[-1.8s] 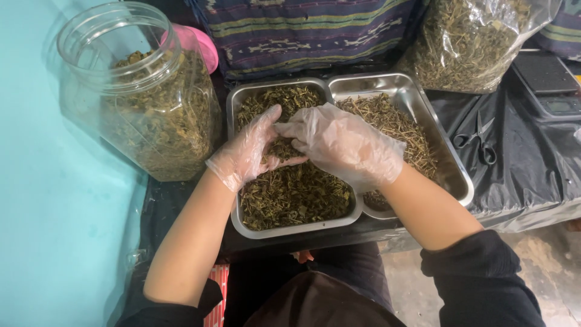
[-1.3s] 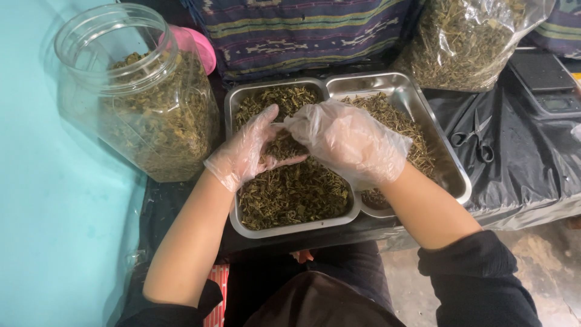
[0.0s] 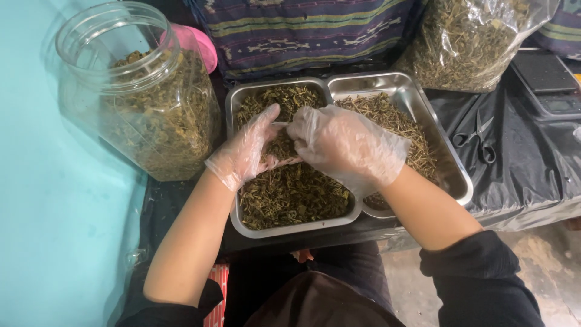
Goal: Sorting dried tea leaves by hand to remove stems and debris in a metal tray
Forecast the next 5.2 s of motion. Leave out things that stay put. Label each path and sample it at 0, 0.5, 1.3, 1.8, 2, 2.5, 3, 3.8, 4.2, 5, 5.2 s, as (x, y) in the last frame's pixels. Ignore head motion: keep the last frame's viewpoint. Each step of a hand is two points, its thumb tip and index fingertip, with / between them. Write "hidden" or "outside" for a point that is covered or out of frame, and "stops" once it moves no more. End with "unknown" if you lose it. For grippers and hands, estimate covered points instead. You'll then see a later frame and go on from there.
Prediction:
right hand: (298, 135)/(297, 136) (310, 126)/(303, 123) (321, 124)/(316, 123) (294, 135)/(291, 133) (294, 132)/(291, 134) (305, 125)/(297, 122) (295, 133)/(288, 136) (307, 126)/(304, 122) (302, 138)/(298, 133) (344, 129)/(332, 123) (318, 141)/(309, 138)

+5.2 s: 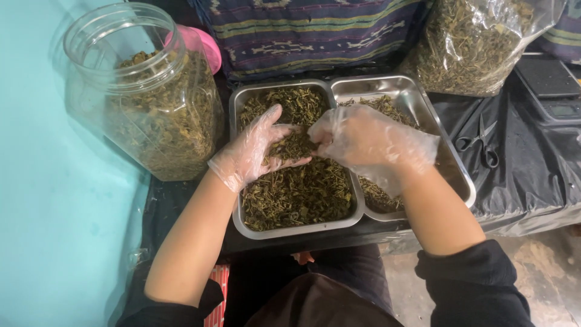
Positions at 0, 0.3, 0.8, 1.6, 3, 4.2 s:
left hand: (284, 101)/(305, 127) (283, 99)/(309, 126) (282, 102)/(302, 126) (284, 102)/(310, 129) (290, 100)/(315, 128) (274, 107)/(296, 133)
right hand: (320, 142)/(311, 139) (305, 135)/(295, 132) (308, 139)/(303, 134) (320, 132)/(311, 121) (335, 129)/(317, 133) (311, 137)/(301, 133)

